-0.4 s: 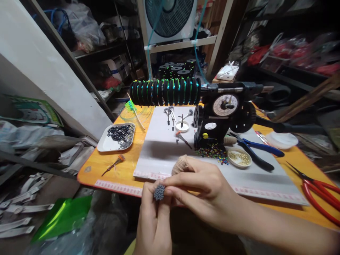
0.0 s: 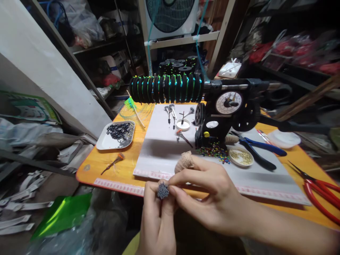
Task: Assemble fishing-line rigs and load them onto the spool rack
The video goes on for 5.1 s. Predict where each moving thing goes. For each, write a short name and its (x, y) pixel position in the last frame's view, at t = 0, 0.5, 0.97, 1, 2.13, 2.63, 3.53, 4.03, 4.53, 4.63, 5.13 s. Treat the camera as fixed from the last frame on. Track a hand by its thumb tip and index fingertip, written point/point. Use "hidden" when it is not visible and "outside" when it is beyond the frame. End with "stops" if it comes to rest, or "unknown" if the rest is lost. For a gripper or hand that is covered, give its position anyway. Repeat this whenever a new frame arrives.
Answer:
bundle of grey rubber line stoppers: (163, 191) (150, 208) (147, 205) (147, 205) hidden hidden (108, 126) (107, 158) (134, 190) (135, 190) (136, 194)
small black sinker tube with blue tip: hidden hidden hidden hidden hidden hidden hidden (132, 156) (157, 197) (158, 198) (165, 201)
thin fishing line with stoppers: hidden hidden hidden hidden (157, 208) hidden hidden (167, 184) (169, 193) (170, 196) (173, 207)
left hand: (166, 189)/(170, 193) (152, 201)/(154, 208) (151, 199)/(153, 206) (151, 199)/(153, 206) unknown
right hand: (175, 187)/(169, 192) (171, 189)/(166, 194) (170, 196)/(163, 199) (170, 196)/(163, 199) (184, 175)/(175, 178) (164, 241)/(160, 234) (182, 174)/(176, 187) (178, 189)/(170, 202) (184, 209)/(194, 222) (186, 211)/(200, 223) (188, 211)/(206, 217)

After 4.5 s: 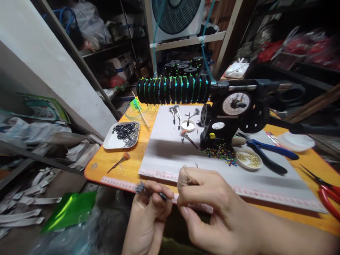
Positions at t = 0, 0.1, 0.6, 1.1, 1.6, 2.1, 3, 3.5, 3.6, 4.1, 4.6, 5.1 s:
bundle of grey rubber line stoppers: (140, 188) (141, 188) (143, 193) (142, 197) (151, 236) (127, 226) (133, 209) (135, 202) (144, 192) (162, 191) (140, 208) (148, 202)
small black sinker tube with blue tip: (163, 196) (164, 197) (171, 200) (172, 200) (173, 200) (173, 214) (197, 138) hidden hidden hidden hidden hidden
thin fishing line with stoppers: (175, 193) (176, 195) (179, 207) (181, 206) hidden hidden hidden hidden hidden hidden hidden (165, 195)
left hand: (159, 194)/(158, 193) (160, 194)/(160, 193) (168, 194)/(166, 194) (171, 198)/(164, 192) (170, 204)/(172, 201) (163, 226)/(160, 230) unknown
right hand: (190, 209)/(201, 222) (192, 211)/(207, 223) (194, 211)/(213, 217) (196, 210)/(210, 217) (179, 198)/(192, 214) (178, 214)/(172, 218) (203, 152)/(187, 132) (178, 208)/(171, 212) (178, 198)/(171, 202) (172, 190)/(168, 193) (173, 197)/(167, 198) (174, 195)/(168, 198)

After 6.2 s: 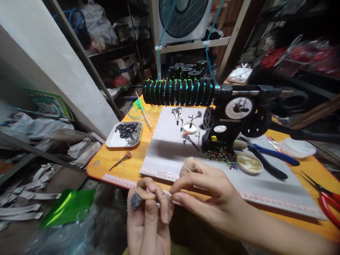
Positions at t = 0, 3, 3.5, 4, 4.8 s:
bundle of grey rubber line stoppers: (135, 201) hidden (193, 123) (147, 197) (189, 131)
right hand: (176, 193)/(172, 195) (242, 124)/(238, 118) (254, 125)/(248, 117) outside (292, 102)/(283, 78)

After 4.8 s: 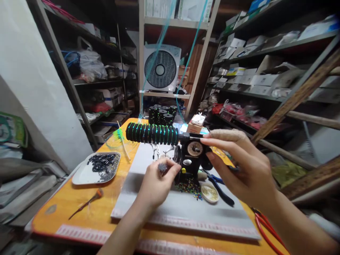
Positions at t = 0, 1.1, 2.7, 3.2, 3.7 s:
bundle of grey rubber line stoppers: (163, 168) (122, 206) (126, 220) (125, 215) (124, 210)
bundle of orange line stoppers: (89, 202) (89, 202) (142, 196) stops
left hand: (181, 166)/(178, 174) (148, 204)/(148, 214) (151, 196)/(151, 212) unknown
right hand: (211, 155)/(202, 145) (160, 188)/(153, 191) (167, 197)/(160, 198) (171, 193)/(161, 199) (168, 195)/(161, 200)

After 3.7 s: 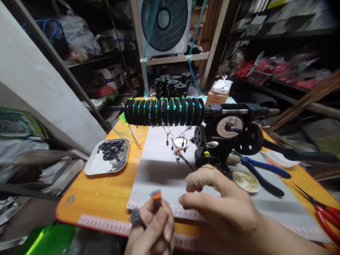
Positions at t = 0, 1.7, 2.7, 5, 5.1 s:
bundle of grey rubber line stoppers: (136, 217) (40, 233) hidden (147, 224) (133, 233)
bundle of orange line stoppers: (157, 198) (75, 205) (117, 191) stops
left hand: (164, 206)/(168, 217) (96, 195)/(91, 196) unknown
right hand: (195, 199)/(185, 205) (195, 192)/(197, 200) (192, 194)/(185, 196) (193, 213)/(183, 220) (196, 211)/(185, 221)

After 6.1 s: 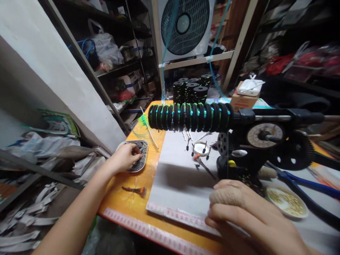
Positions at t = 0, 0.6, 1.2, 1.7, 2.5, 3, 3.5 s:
bundle of grey rubber line stoppers: (131, 163) (154, 174) outside (163, 218) (168, 222) (174, 237) (174, 236)
thin fishing line with stoppers: (228, 159) hidden hidden hidden (205, 217) (204, 218) (211, 222)
left hand: (143, 154)/(139, 157) (163, 181)/(164, 182) outside (190, 207)/(181, 194) (195, 212)/(178, 205) (197, 213)/(181, 211) (201, 211)/(182, 209)
right hand: (217, 213)/(212, 223) (219, 207)/(213, 214) (218, 198)/(216, 201) (221, 217)/(224, 224) (214, 218)/(215, 222) (214, 217)/(212, 222) (218, 220)/(219, 229)

